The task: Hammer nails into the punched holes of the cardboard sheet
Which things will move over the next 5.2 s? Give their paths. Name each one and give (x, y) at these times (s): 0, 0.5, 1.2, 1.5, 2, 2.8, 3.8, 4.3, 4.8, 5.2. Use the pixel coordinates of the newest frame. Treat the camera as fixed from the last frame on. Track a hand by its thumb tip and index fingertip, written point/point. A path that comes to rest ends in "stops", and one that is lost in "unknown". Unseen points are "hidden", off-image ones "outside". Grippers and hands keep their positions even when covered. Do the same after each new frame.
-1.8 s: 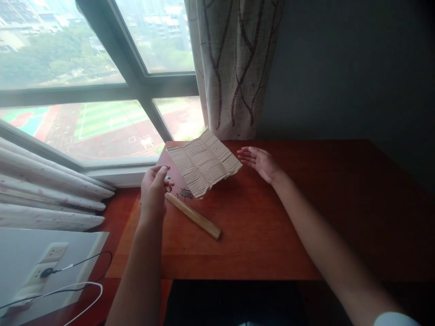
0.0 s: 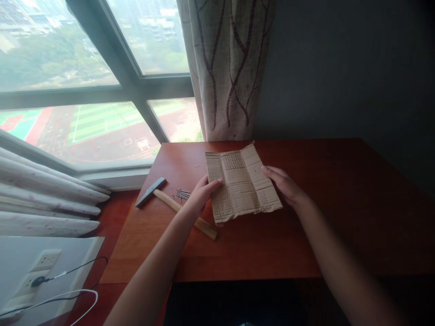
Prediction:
brown punched cardboard sheet: (241, 183) (242, 184) (242, 184) (242, 184) (242, 184) (242, 184) (242, 184) (242, 184) (242, 184) (241, 195)
wooden-handled hammer: (176, 206) (176, 206) (178, 208) (177, 208) (164, 215) (338, 188) (288, 188) (286, 182) stops
left hand: (226, 180)/(225, 176) (196, 177)/(199, 173) (157, 189)/(155, 184) (156, 189)/(153, 183) (126, 190)/(131, 189) (165, 195)/(165, 191) (166, 196)/(166, 193) (180, 187)/(182, 183) (218, 174)/(227, 174) (222, 189)/(225, 185)
right hand: (261, 167)/(254, 173) (290, 161)/(281, 164) (184, 230)/(185, 209) (190, 215)/(189, 214) (186, 247)/(183, 235) (324, 200)/(326, 200) (287, 191)/(289, 190) (285, 178)/(282, 174) unknown

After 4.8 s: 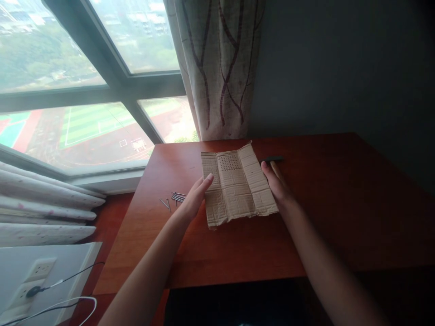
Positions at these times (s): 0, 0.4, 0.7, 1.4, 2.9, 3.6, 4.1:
brown punched cardboard sheet: (237, 185) (237, 197) (236, 196) (236, 194) stops
left hand: (212, 176)/(222, 175) (217, 191)/(220, 187) (217, 190)/(220, 187) (202, 178)/(206, 175) (233, 198)/(236, 186) (205, 189)/(198, 174) (206, 186)/(206, 174)

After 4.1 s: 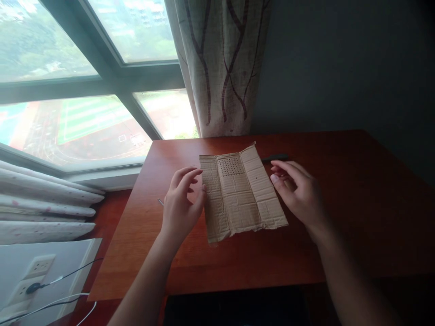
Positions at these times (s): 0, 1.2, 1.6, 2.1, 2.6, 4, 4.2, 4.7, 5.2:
wooden-handled hammer: (279, 159) (279, 159) (279, 159) (279, 159) (288, 190) (323, 157) (325, 157) (318, 153) (331, 152)
left hand: (206, 187)/(207, 174) (236, 197)/(237, 181) (235, 196)/(237, 182) (235, 197)/(237, 184) (236, 197)/(237, 183) (236, 198)/(238, 185) (236, 197)/(238, 185) (183, 187)/(183, 177) (169, 204)/(162, 214)
right hand: (269, 177)/(265, 166) (245, 192)/(236, 179) (245, 193)/(234, 181) (292, 190)/(297, 181) (296, 203)/(300, 199) (297, 157)/(298, 180) (297, 157)/(297, 179) (291, 160)/(293, 173) (299, 162)/(296, 177)

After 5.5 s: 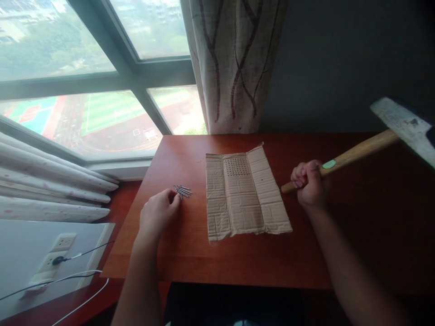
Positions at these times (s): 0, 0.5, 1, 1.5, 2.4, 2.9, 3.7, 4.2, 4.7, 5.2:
wooden-handled hammer: (351, 155) (348, 154) (348, 154) (349, 153) (348, 155) (344, 157) stops
bunch of metal nails: (184, 191) (185, 190) (186, 189) (186, 189) (185, 191) (185, 190) (189, 189) (193, 187) (197, 186) (193, 187)
left hand: (179, 195)/(177, 200) (182, 194)/(181, 195) (179, 185)/(178, 184) (180, 184)/(181, 184) (175, 180)/(172, 177) (177, 181)/(176, 183) (182, 186)/(188, 183) (199, 186)/(191, 185) (193, 189)/(198, 183) (190, 190)/(190, 190)
right hand: (308, 162)/(307, 178) (307, 162)/(306, 178) (307, 161)/(306, 178) (306, 162)/(305, 177) (304, 162)/(304, 177) (300, 164)/(300, 178) stops

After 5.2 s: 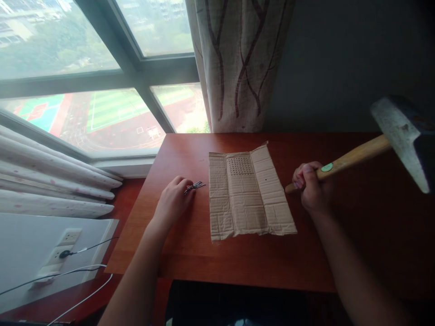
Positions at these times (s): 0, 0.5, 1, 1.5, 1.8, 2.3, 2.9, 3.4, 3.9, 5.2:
left hand: (193, 188)/(192, 188) (193, 190)/(192, 192) (196, 189)/(197, 191) (194, 189)/(195, 184) (196, 188)/(197, 186) (197, 189)/(199, 190) (198, 190)/(199, 192) (198, 188)/(199, 190) (197, 189)/(199, 190) (200, 188)/(200, 182)

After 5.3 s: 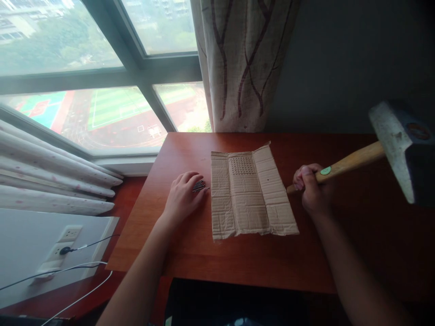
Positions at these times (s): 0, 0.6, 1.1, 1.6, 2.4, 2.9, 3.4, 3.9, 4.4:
left hand: (204, 188)/(204, 180) (207, 183)/(207, 177) (203, 179)/(203, 170) (198, 178)/(198, 172) (196, 188)/(200, 187) (196, 184)/(198, 182) (196, 185)/(197, 185) (196, 184)/(197, 184) (197, 185)/(197, 188)

